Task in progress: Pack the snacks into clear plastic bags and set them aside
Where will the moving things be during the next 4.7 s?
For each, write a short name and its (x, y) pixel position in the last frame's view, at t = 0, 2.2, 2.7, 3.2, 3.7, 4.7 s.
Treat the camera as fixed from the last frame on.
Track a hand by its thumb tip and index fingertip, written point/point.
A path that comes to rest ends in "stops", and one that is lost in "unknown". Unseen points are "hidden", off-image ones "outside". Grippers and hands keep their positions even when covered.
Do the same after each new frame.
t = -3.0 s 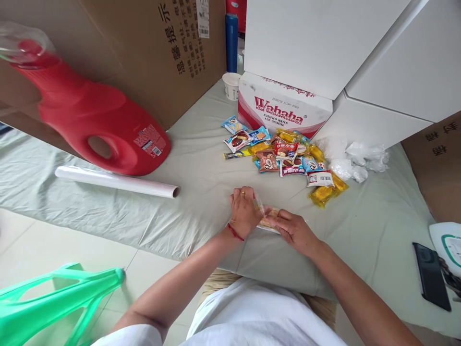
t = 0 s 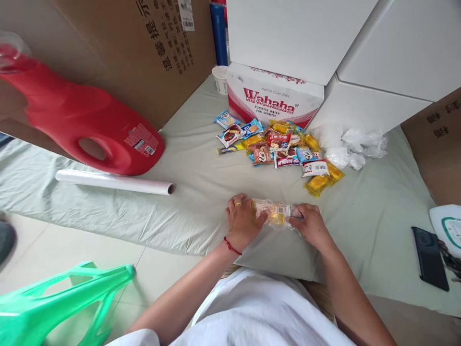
yellow snack pack in clear plastic: (276, 213) (400, 137) stops
clear plastic bag: (357, 161) (357, 161) (355, 165) (311, 176) (273, 184) (280, 186)

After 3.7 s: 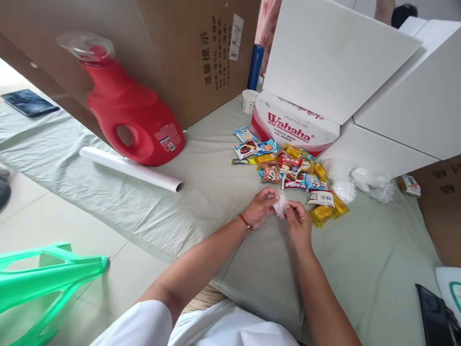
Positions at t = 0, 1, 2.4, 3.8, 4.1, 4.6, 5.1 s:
clear plastic bag: (281, 204) (287, 207) (289, 202) (311, 215) (296, 212) (286, 204) (278, 210)
left hand: (283, 198)/(278, 197) (288, 205)/(282, 208) (277, 197)/(272, 199) (293, 225)/(290, 194) (293, 225)/(290, 196) (274, 189)/(269, 200) (273, 189)/(271, 201)
right hand: (286, 205)/(284, 207) (285, 211)/(286, 207) (297, 204)/(295, 204) (296, 212)/(296, 212) (282, 217)/(285, 218) (299, 226)/(297, 225) (286, 212)/(287, 215)

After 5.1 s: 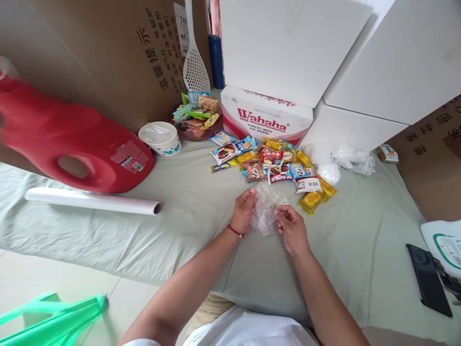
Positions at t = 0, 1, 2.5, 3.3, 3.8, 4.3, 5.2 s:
clear plastic bag: (265, 209) (290, 223) (297, 217) (306, 238) stops
pink translucent plastic bowl: (198, 123) (198, 123) (223, 143) (287, 121) (351, 173) (439, 245) (404, 172)
left hand: (255, 189)/(257, 201) (247, 201)/(245, 206) (221, 176)/(222, 177) (249, 135)/(255, 123) unknown
right hand: (273, 209)/(275, 210) (301, 213)/(306, 209) (307, 241)/(304, 242) (310, 241)/(305, 244) (363, 265)/(351, 226) (442, 288)/(436, 280) (332, 213)/(328, 213)

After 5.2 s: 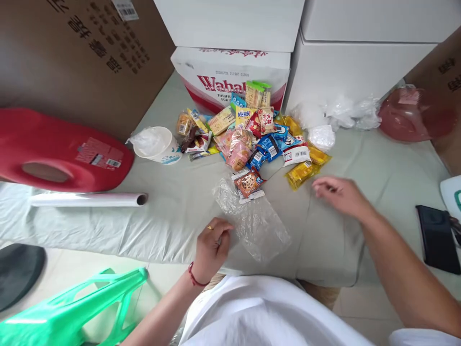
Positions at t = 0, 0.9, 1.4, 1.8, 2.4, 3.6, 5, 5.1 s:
clear plastic bag: (252, 221) (245, 241) (207, 238) (193, 280) (260, 256) (255, 236) (264, 244) (268, 241)
orange-brown snack packet: (248, 183) (248, 183) (261, 181) (274, 192) stops
left hand: (225, 232)/(235, 233) (266, 252)/(261, 258) (190, 268)/(186, 271) (203, 294)/(215, 288) (236, 272)/(249, 246) (255, 232)/(252, 237) (232, 273)/(235, 255) (244, 269)/(249, 260)
right hand: (320, 183)/(317, 184) (279, 257)/(272, 254) (261, 187)/(253, 174) (270, 251)/(260, 258) (304, 224)/(304, 212) (269, 237)/(266, 233) (305, 227)/(299, 221) (303, 220)/(297, 217)

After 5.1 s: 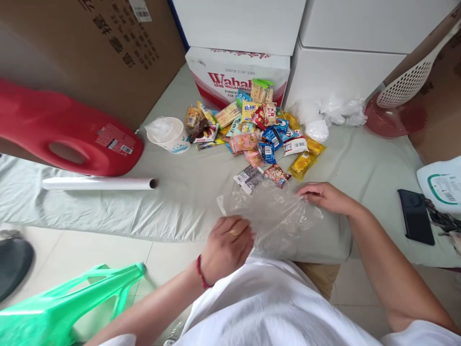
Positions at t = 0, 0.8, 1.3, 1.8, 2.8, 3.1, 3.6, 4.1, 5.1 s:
clear plastic bag: (272, 216) (251, 216) (251, 216) (251, 216) (251, 216) (246, 215) (248, 206) (250, 199) (242, 201)
dark brown and white snack packet: (249, 179) (245, 179) (291, 152) (236, 205) (236, 205) (236, 205) hidden hidden hidden
orange-brown snack packet: (277, 176) (277, 176) (277, 176) (277, 172) (253, 205) (253, 205) (254, 206) (252, 200) (250, 195)
left hand: (253, 237)/(256, 232) (239, 227)/(243, 209) (240, 193)/(243, 181) (224, 204)/(229, 188) (200, 223)/(206, 205) (204, 249)/(213, 224) (203, 199)/(218, 196) (212, 179)/(222, 184) (201, 201)/(214, 198)
right hand: (303, 198)/(297, 198) (257, 186)/(243, 174) (298, 147)/(291, 146) (274, 168)/(278, 165) (259, 248)/(245, 229) (266, 253)/(261, 254) (280, 195)/(279, 198) (282, 191)/(278, 193) (250, 214)/(234, 208)

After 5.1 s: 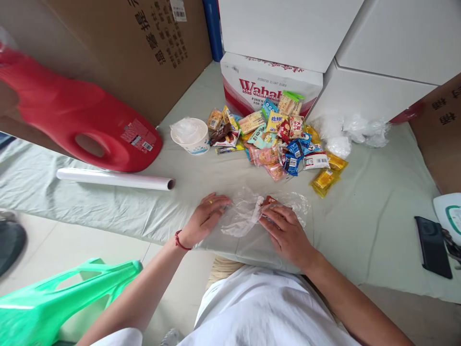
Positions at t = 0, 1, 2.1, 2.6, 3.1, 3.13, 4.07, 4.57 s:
clear plastic bag: (259, 211) (273, 210) (261, 213) (286, 221) (283, 216) (283, 216) (382, 193) (394, 129)
orange-brown snack packet: (269, 207) (271, 218) (264, 214) (284, 221) (281, 216) (281, 216) (379, 195) (394, 131)
left hand: (222, 209)/(233, 205) (267, 210)/(278, 204) (242, 203)/(246, 197) (280, 218)/(278, 230) (277, 218)/(271, 205) (278, 217)/(274, 206) (216, 215)/(214, 207) unknown
right hand: (270, 228)/(255, 219) (278, 203)/(266, 199) (275, 226)/(263, 218) (304, 214)/(292, 212) (293, 222)/(290, 224) (292, 222)/(289, 224) (390, 190)/(391, 196) (400, 123)/(390, 127)

